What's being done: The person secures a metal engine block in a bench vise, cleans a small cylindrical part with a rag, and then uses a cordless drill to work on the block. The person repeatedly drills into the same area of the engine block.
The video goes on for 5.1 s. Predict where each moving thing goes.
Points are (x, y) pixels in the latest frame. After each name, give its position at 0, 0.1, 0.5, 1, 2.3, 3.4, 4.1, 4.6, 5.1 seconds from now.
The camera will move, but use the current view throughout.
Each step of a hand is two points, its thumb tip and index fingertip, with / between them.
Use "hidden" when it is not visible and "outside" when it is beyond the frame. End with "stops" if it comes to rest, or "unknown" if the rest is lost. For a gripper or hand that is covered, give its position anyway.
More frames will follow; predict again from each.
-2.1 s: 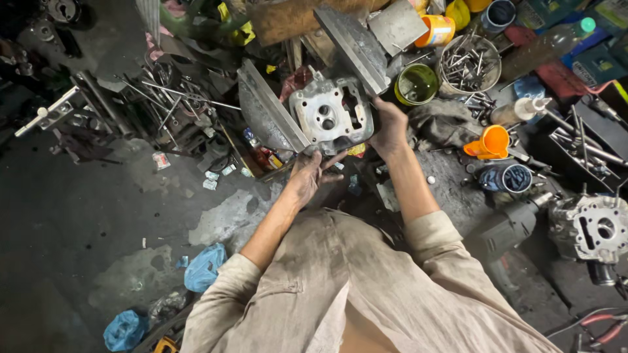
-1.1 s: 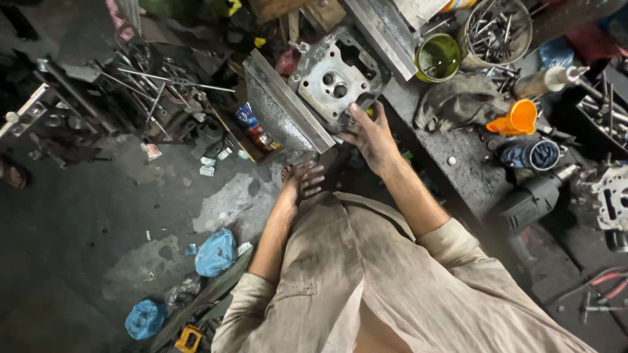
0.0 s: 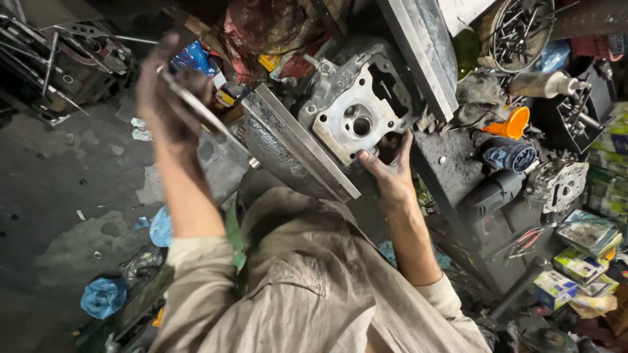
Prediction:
metal engine block: (360, 106) (361, 105) (363, 98) (369, 98) (384, 97) stops
steel vise handle: (208, 116) (220, 148) hidden hidden (320, 187) (297, 158) (357, 175) stops
grey rag: (481, 101) (481, 101) (481, 101) (481, 101) (481, 101) (479, 99) (531, 194) (422, 182) (397, 164)
left hand: (144, 64)/(178, 52) (181, 157)/(231, 139) (343, 180)/(339, 163) (292, 134)/(300, 129) (377, 183)/(372, 172) (319, 161)/(327, 149) (453, 184)/(452, 152) (438, 180)/(451, 164) (415, 181)/(441, 145)
right hand: (362, 156)/(400, 120) (362, 154)/(402, 122) (369, 150)/(408, 120) (369, 153)/(404, 116) (392, 157)/(413, 114) (510, 114)/(531, 97) (612, 249)/(613, 234) (467, 210)/(515, 180) (409, 184)/(431, 159)

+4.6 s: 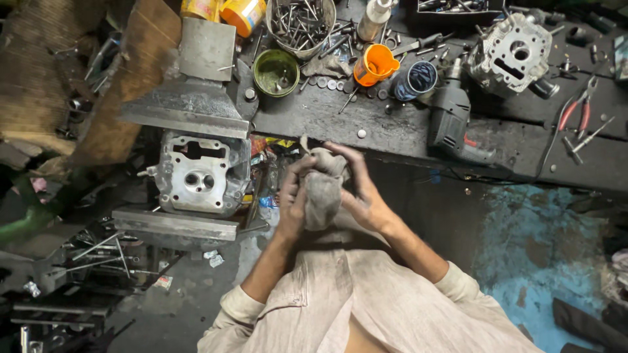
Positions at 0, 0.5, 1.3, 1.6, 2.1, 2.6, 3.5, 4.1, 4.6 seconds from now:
grey rag: (323, 186) (305, 184) (311, 185) (364, 193) (469, 161) (464, 156) stops
left hand: (309, 184)/(312, 164) (298, 196)/(282, 163) (308, 192)/(293, 178) (323, 151)/(314, 138) (337, 113)/(311, 86) (332, 103)/(297, 78) (344, 112)/(321, 86) (307, 89)/(296, 86) (316, 91)/(309, 87)
right hand: (333, 194)/(334, 149) (306, 198)/(302, 170) (318, 195)/(310, 168) (377, 196)/(359, 171) (485, 156)/(498, 140) (472, 135)/(493, 124) (472, 124)/(485, 124) (472, 126)/(485, 122) (476, 133)/(489, 126)

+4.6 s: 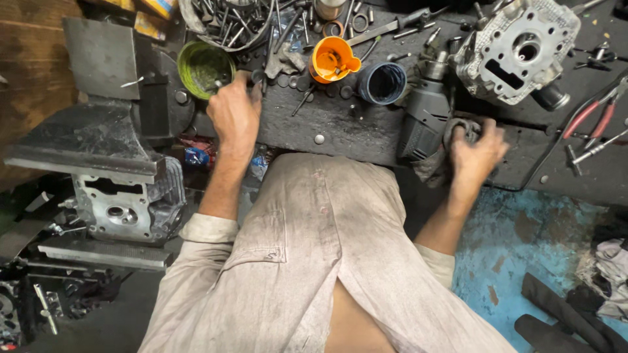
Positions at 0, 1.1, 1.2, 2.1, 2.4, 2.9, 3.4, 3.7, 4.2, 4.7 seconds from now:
grey rag: (448, 147) (397, 259) (400, 255) (325, 241) (293, 259) (261, 285) (310, 248) (312, 248) (317, 244) (309, 247)
small metal engine valve: (255, 77) hidden hidden (258, 136) (329, 184) (303, 207) (346, 204) (309, 217) (306, 198) (307, 228)
left hand: (257, 86)/(248, 81) (243, 69)/(243, 68) (242, 68)/(243, 68) (270, 146)/(255, 123) (291, 201)/(274, 186) (282, 220)/(266, 207) (276, 200)/(272, 183) (288, 272)/(257, 277) (285, 255)/(289, 260) (292, 276)/(287, 288)
right hand: (462, 131)/(481, 123) (370, 229)/(362, 222) (384, 218)/(376, 212) (322, 183)/(314, 172) (291, 206)/(282, 197) (267, 191)/(252, 181) (286, 210)/(306, 178) (297, 202)/(301, 181) (304, 203)/(304, 189) (312, 203)/(308, 183)

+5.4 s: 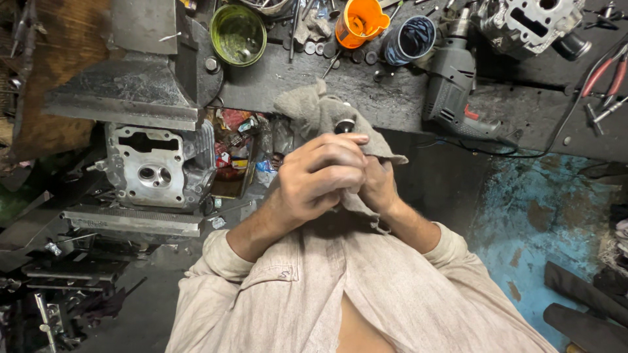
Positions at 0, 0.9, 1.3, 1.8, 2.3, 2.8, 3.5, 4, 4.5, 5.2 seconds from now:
grey rag: (334, 123) (350, 128) (517, 115) (532, 84) stops
small metal engine valve: (344, 130) (353, 128) (353, 156) (343, 129) (323, 132) (321, 132) (325, 144) (316, 145) (306, 115) (316, 104)
left hand: (347, 184)/(359, 176) (345, 173)/(355, 164) (343, 175)/(336, 165) (342, 158)/(324, 154) (320, 157)/(304, 152) (328, 142)/(310, 132) (325, 145)/(321, 134) (316, 147)/(310, 137) (320, 127)/(321, 124) (314, 115)/(313, 118)
right hand: (349, 158)/(348, 152) (367, 145)/(349, 140) (562, 81)/(574, 69) (371, 135)/(358, 128) (338, 136)/(330, 130) (337, 132)/(332, 127) (455, 44)/(435, 37) (461, 65)/(440, 39) (410, 122)/(355, 67) (345, 162)/(338, 87)

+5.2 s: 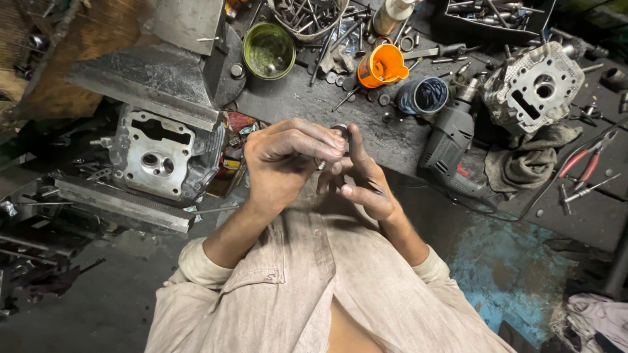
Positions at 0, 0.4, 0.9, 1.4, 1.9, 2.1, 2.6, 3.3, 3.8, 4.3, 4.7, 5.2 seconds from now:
small metal engine valve: (336, 139) (336, 137) (338, 142) (343, 147) (353, 160) (349, 161) (329, 156) (326, 158) (334, 163) (328, 162) (329, 157) (352, 166)
left hand: (331, 148)/(331, 152) (334, 141)/(322, 148) (340, 150)/(311, 141) (351, 155)/(321, 149) (351, 168)/(326, 155) (349, 168)/(322, 158) (329, 167)/(302, 156) (327, 168)/(300, 156) (338, 174)/(309, 159) (330, 172)/(303, 157) (330, 167)/(304, 152) (354, 171)/(330, 167)
right hand: (346, 194)/(355, 124) (339, 186)/(357, 122) (336, 181)/(364, 120) (343, 190)/(371, 131) (340, 180)/(377, 113) (373, 192)/(379, 112) (372, 151)/(373, 139) (427, 156)/(480, 120) (436, 132)/(443, 106) (437, 123)/(434, 114) (433, 151)/(431, 107) (411, 187)/(364, 139)

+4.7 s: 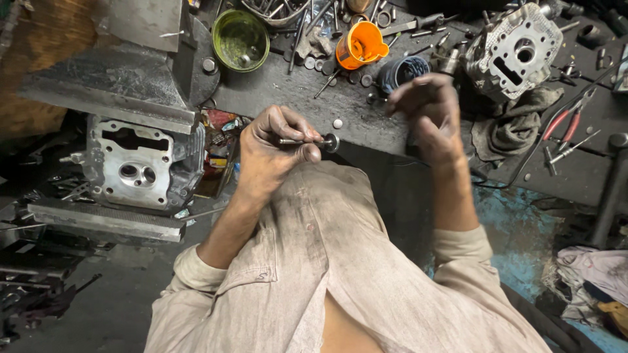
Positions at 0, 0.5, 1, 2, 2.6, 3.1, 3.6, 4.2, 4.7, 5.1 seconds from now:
small metal engine valve: (318, 142) (342, 149) (335, 138) (347, 157) (331, 149) (342, 161) (335, 171) (297, 173) (259, 177) (185, 160)
left hand: (320, 152)/(292, 140) (345, 154)/(320, 153) (342, 145)/(315, 148) (346, 159)/(335, 161) (331, 151)/(315, 153) (337, 159)/(320, 164) (332, 171)/(314, 175) (284, 214)/(285, 207) (216, 271)/(215, 266) (176, 206)/(144, 179)
right hand: (422, 125)/(416, 80) (404, 163)/(351, 120) (371, 186)/(360, 126) (374, 185)/(355, 112) (340, 186)/(352, 131) (335, 193)/(343, 148) (350, 212)/(352, 135) (312, 191)/(316, 167) (253, 181)/(268, 151) (182, 164)/(205, 136)

